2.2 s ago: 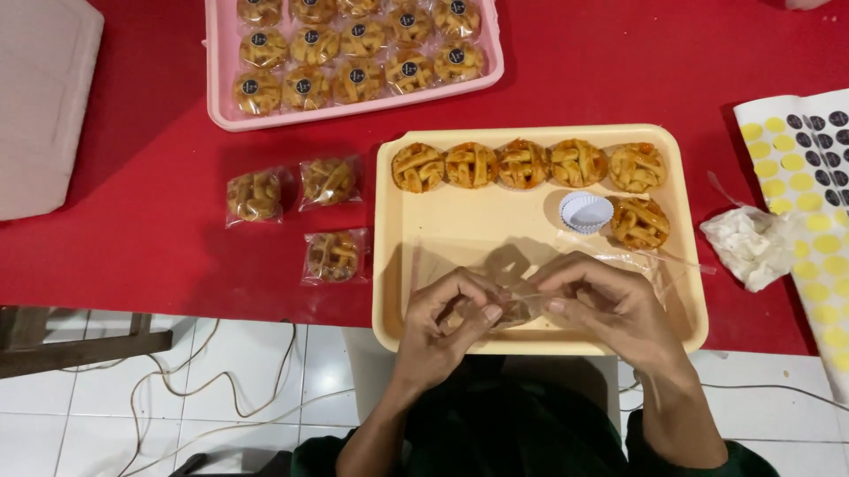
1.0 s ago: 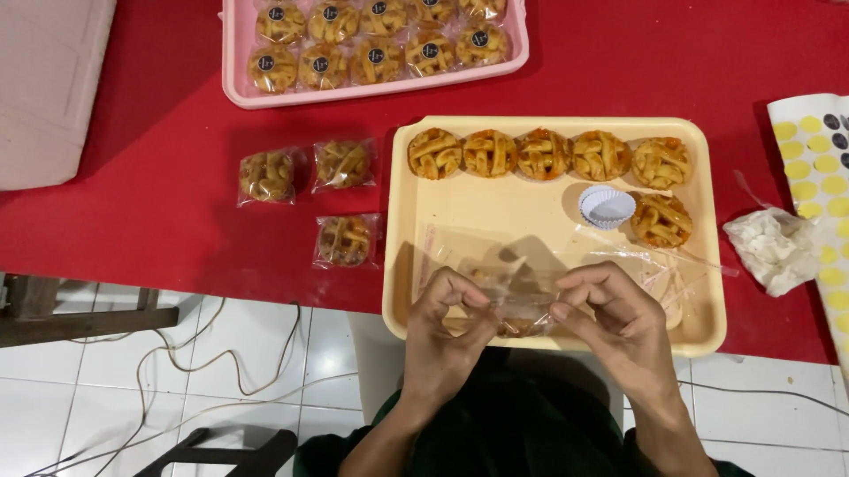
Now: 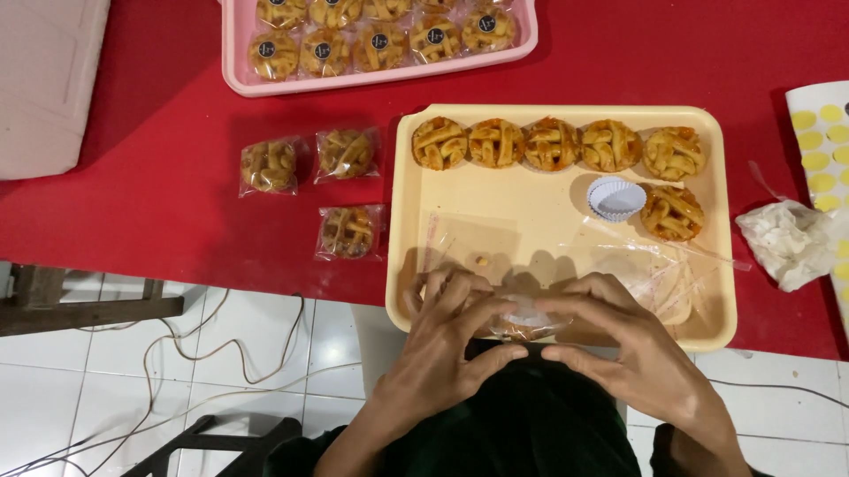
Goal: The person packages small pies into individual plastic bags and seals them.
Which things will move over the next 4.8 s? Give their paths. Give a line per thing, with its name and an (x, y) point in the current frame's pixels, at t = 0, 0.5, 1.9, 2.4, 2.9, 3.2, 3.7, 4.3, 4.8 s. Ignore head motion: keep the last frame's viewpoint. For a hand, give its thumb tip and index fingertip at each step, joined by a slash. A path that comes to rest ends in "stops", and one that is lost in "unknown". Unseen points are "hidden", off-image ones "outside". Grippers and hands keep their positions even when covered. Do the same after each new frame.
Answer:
small lattice pie in clear bag: (525, 319) (513, 305) (249, 241) (267, 231) stops
crumpled white tissue: (789, 242) (789, 242) hidden hidden outside (834, 272) outside (816, 239) (816, 239)
left hand: (525, 353)/(520, 305) (506, 331)/(498, 288) (254, 237)/(254, 224) (254, 227)/(215, 194) (492, 247)/(549, 203) (716, 267)/(698, 218) (784, 341)/(806, 236) (582, 280)/(585, 245) (578, 282)/(586, 257)
right hand: (547, 360)/(534, 310) (557, 314)/(543, 292) unknown

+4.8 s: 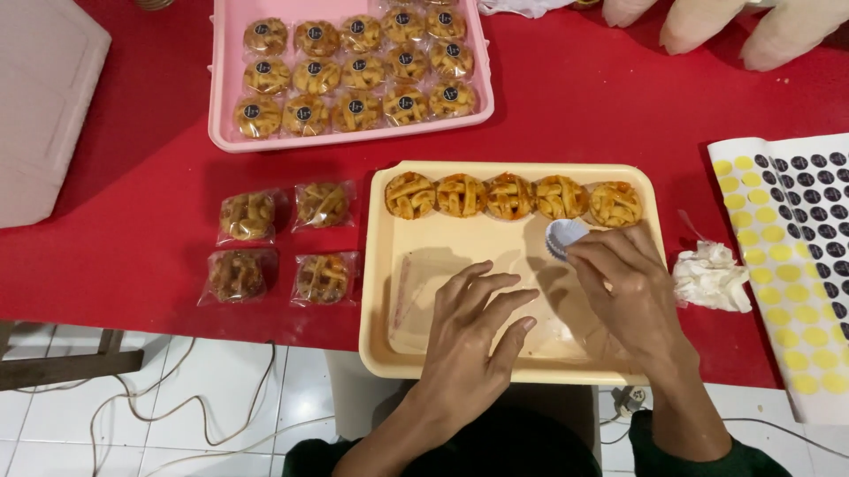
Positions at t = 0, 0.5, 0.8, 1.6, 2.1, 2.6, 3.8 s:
white paper cup liner: (565, 237) (559, 235) (560, 236) (572, 236) (504, 303) (507, 306) (516, 311)
small lattice pie: (615, 256) (615, 256) (615, 256) (615, 256) (615, 256) (617, 256) (551, 317)
left hand: (527, 319)/(534, 295) (547, 322)/(545, 260) (552, 320)/(549, 256) (548, 306)/(550, 237) (517, 300)/(529, 281) (522, 324)/(530, 284) (512, 271)/(541, 263)
right hand: (570, 257)/(568, 248) (560, 257)/(555, 262) (561, 255)/(556, 263) (594, 239)/(589, 233) (562, 306)/(557, 281) (600, 283)/(640, 231) (537, 358)/(570, 282)

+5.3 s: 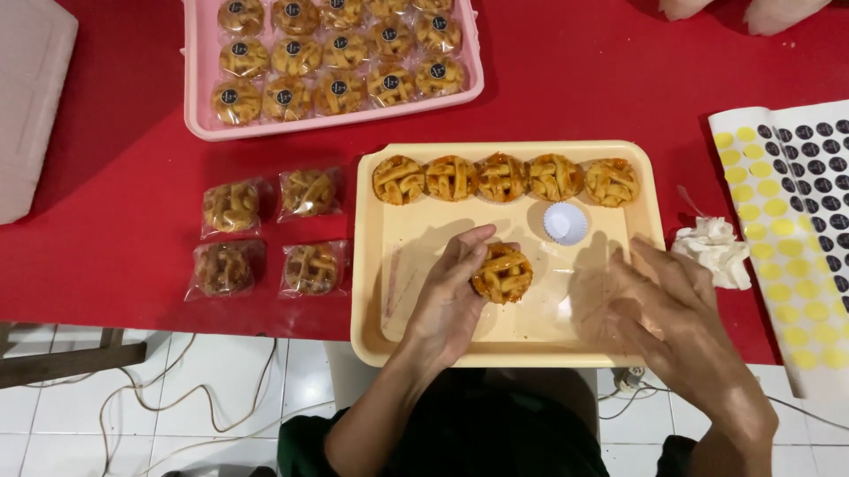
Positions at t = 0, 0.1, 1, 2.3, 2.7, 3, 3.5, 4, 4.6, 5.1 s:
crumpled white tissue: (714, 252) (714, 252) (714, 252) (679, 260) (677, 260) (675, 264) (672, 271) (685, 291) stops
small lattice pie: (501, 272) (508, 274) (494, 280) (455, 296) stops
clear plastic bag: (407, 285) (407, 285) (407, 285) (407, 285) (407, 285) (406, 280) (404, 277) (384, 281) (406, 315) (376, 317)
left hand: (483, 250)/(494, 233) (489, 252)/(499, 237) (485, 270)/(456, 215) (405, 288)/(407, 255) (402, 280)/(399, 269) (401, 276)/(395, 257) (392, 254)/(388, 235) (376, 253)/(389, 256) (403, 298)/(435, 278) (406, 303)/(406, 300)
right hand: (612, 317)/(607, 261) (618, 315)/(625, 254) (501, 312)/(502, 235) (687, 265)/(693, 261) (679, 272)/(693, 259) (690, 268)/(693, 249) (694, 266)/(692, 264) (719, 259)/(740, 247) (460, 284)/(465, 261) (518, 314)/(468, 338)

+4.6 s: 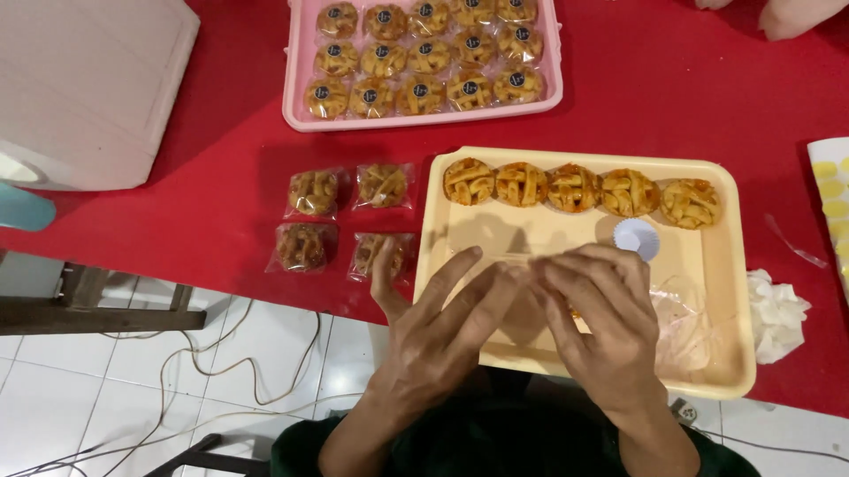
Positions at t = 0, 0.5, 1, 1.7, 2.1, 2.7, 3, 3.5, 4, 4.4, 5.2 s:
clear plastic bag: (521, 294) (476, 298) (507, 389) (466, 403) (480, 390) (491, 371) (495, 369) (476, 346) (467, 337) (501, 320) (507, 317)
left hand: (480, 291)/(516, 275) (478, 297)/(478, 295) (510, 324)/(528, 317) (492, 313)/(495, 324) (504, 308)/(502, 318) (508, 296)/(512, 313) (508, 296)/(508, 316) (513, 302)/(514, 302) (498, 291)/(507, 287) (496, 294)/(505, 290) (498, 288)/(491, 298)
right hand: (534, 285)/(541, 264) (597, 319)/(541, 337) (538, 361)/(547, 345) (533, 402)/(526, 378) (521, 351)/(517, 314) (522, 364)/(530, 310) (515, 376)/(514, 339) (495, 352)/(505, 313) (501, 328)/(510, 303) (515, 310)/(521, 287) (508, 305)/(507, 304)

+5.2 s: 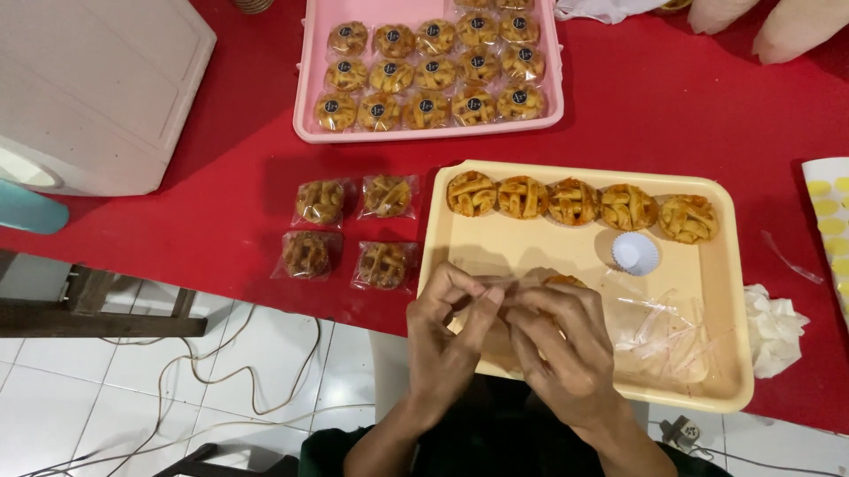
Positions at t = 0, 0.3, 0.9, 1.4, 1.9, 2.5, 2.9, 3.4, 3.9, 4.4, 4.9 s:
small lattice pie: (564, 284) (564, 284) (564, 284) (564, 284) (564, 284) (564, 284) (564, 284) (564, 284) (564, 284) (552, 296) (552, 298)
clear plastic bag: (504, 305) (518, 293) (526, 294) (527, 295) (527, 296) (522, 305) (497, 308) (475, 294) (458, 287) stops
left hand: (497, 291)/(491, 301) (506, 299)/(497, 296) (514, 310)/(521, 287) (532, 367)/(547, 324) (469, 314)/(458, 236) (480, 295)/(474, 246) (448, 265)/(473, 249) (444, 254)/(469, 250) (423, 251)/(453, 241) stops
right hand: (508, 309)/(507, 308) (509, 313)/(510, 300) (507, 336)/(520, 333) (524, 360)/(543, 375) (500, 337)/(524, 288) (474, 348)/(491, 276) (474, 352)/(474, 300) (487, 341)/(498, 293) (535, 362)/(543, 328) (539, 339)/(565, 264) (550, 334)/(562, 267)

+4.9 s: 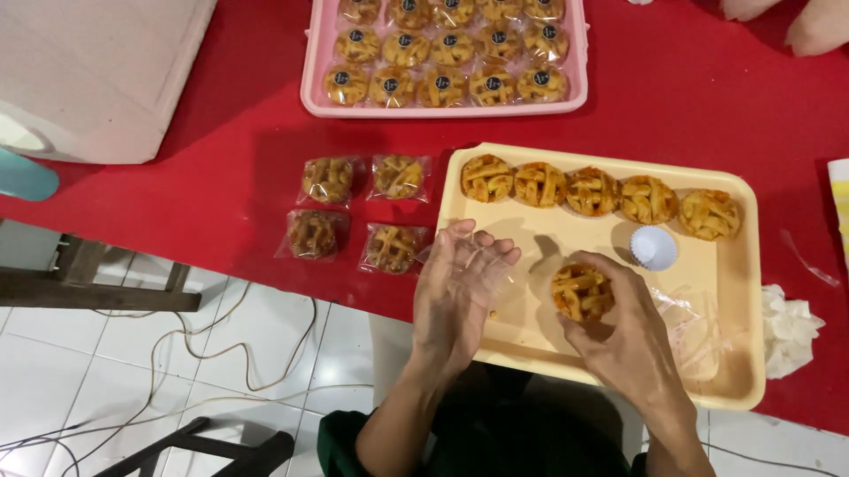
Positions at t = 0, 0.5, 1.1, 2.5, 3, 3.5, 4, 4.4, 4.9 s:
small lattice pie: (582, 291) (553, 329) (545, 315) (558, 302) (569, 297) (559, 295) (553, 289) (544, 284) (541, 274)
clear plastic bag: (474, 269) (503, 283) (516, 292) (542, 296) (547, 289) (537, 284) (542, 288) (540, 285) (533, 274)
left hand: (444, 232)/(471, 228) (462, 248)/(487, 233) (483, 274)/(505, 246) (537, 290)/(537, 256) (538, 294)/(524, 244) (542, 297)/(527, 250) (548, 295)/(542, 251) (548, 300)/(537, 259) (541, 318)/(462, 244)
right hand: (563, 326)/(580, 258) (536, 369)/(581, 259) (530, 356)/(579, 249) (531, 335)/(617, 260) (549, 332)/(621, 262) (553, 325)/(583, 267) (544, 318)/(577, 267) (545, 311)/(572, 261) (537, 306)/(555, 261)

